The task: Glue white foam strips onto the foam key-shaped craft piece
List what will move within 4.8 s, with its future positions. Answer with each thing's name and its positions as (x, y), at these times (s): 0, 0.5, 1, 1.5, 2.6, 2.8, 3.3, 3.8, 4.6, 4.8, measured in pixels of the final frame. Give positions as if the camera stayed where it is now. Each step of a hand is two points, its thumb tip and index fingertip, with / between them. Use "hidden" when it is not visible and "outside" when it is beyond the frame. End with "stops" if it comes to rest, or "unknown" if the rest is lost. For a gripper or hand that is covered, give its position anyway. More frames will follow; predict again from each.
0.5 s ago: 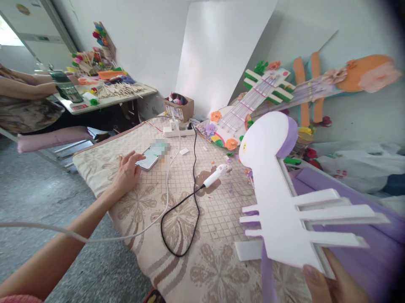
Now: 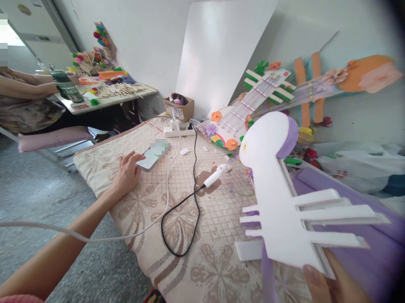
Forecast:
white foam key-shaped craft piece with purple trim: (278, 195) (278, 195) (277, 193) (277, 193) (277, 190) (276, 189) (278, 188) (283, 193) (282, 195) (289, 198)
left hand: (138, 167)/(145, 158) (155, 161)/(156, 162) (172, 154)/(173, 156) (168, 155)/(169, 154) (171, 157)/(173, 155) (164, 177)/(167, 176) (169, 163)/(168, 160) outside (259, 243)/(263, 203) (266, 239)/(267, 198)
right hand: (300, 259)/(305, 233) (301, 259)/(303, 233) (303, 260)/(301, 234) (303, 260)/(300, 235) (301, 260)/(299, 235) (300, 259)/(298, 238) (297, 256)/(292, 242) (297, 260)/(288, 243) (301, 261)/(291, 235) (322, 263)/(302, 246)

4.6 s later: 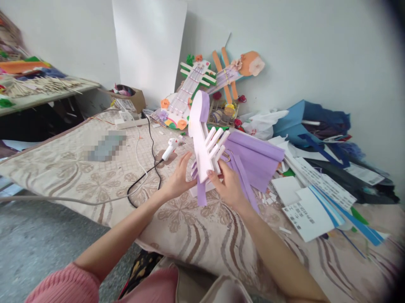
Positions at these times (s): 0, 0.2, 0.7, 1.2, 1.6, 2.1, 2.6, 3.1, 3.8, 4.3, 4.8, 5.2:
white foam key-shaped craft piece with purple trim: (201, 143) (203, 142) (215, 144) (215, 146) (217, 146) (221, 141) (216, 143) (210, 146) (213, 150) (220, 147) (221, 130) (226, 136)
left hand: (199, 180)/(195, 153) (201, 175)/(197, 149) (198, 170)/(196, 154) (204, 167)/(205, 168) (188, 158)/(188, 167) (197, 181)/(194, 176) (200, 166)/(190, 145) (210, 167)/(205, 148) (212, 165)/(202, 146) (215, 162)/(211, 142) (215, 150)/(212, 124) (214, 148)/(216, 124)
right hand: (207, 170)/(208, 163) (212, 164)/(211, 165) (235, 161)/(227, 161) (240, 163)/(231, 162) (243, 164)/(233, 164) (247, 161)/(240, 157) (244, 156)/(236, 161) (227, 165)/(224, 161) (232, 178)/(229, 171) (243, 185)/(238, 158) (240, 166)/(230, 156) (232, 171)/(231, 166)

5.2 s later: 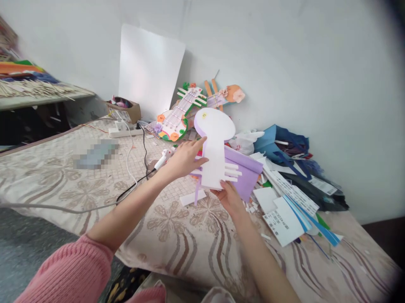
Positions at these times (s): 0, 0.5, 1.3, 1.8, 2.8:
white foam key-shaped craft piece with purple trim: (214, 150) (209, 148) (212, 151) (207, 159) (193, 149)
left hand: (205, 160)/(206, 139) (190, 165)/(187, 158) (192, 169)/(192, 166) (206, 187)/(202, 165) (189, 173)/(191, 159)
right hand: (219, 180)/(218, 176) (215, 181)/(215, 178) (219, 183)/(216, 179) (205, 185)/(208, 185) (195, 189)/(196, 175)

